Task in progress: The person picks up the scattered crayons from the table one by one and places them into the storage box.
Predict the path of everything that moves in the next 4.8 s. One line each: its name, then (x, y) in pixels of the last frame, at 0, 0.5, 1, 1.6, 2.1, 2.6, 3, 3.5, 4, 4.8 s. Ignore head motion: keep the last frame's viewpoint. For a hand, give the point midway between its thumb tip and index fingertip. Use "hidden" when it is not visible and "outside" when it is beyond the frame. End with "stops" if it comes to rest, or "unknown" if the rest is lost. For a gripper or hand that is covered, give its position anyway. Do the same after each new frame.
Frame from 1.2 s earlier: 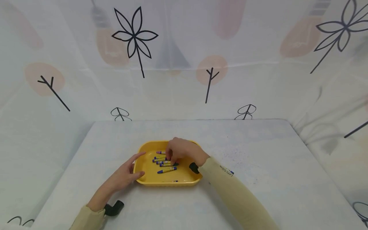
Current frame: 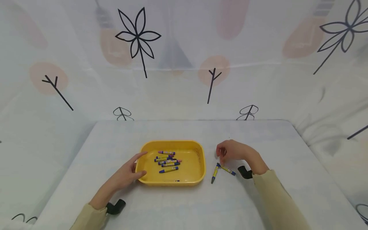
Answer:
blue crayon with yellow wrapper: (227, 169) (228, 169) (225, 157) (206, 147) (179, 147) (169, 152) (175, 157) stops
right hand: (225, 161) (230, 168) (227, 157) (208, 147) (180, 146) (172, 152) (177, 157) (181, 147) (213, 154) (224, 173)

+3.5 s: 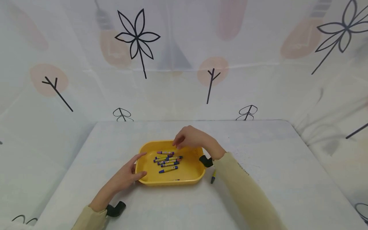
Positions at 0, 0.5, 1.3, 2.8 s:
dark green crayon with yellow wrapper: (214, 175) (214, 175) (216, 174) (163, 146)
right hand: (181, 147) (213, 154) (223, 173) (170, 148)

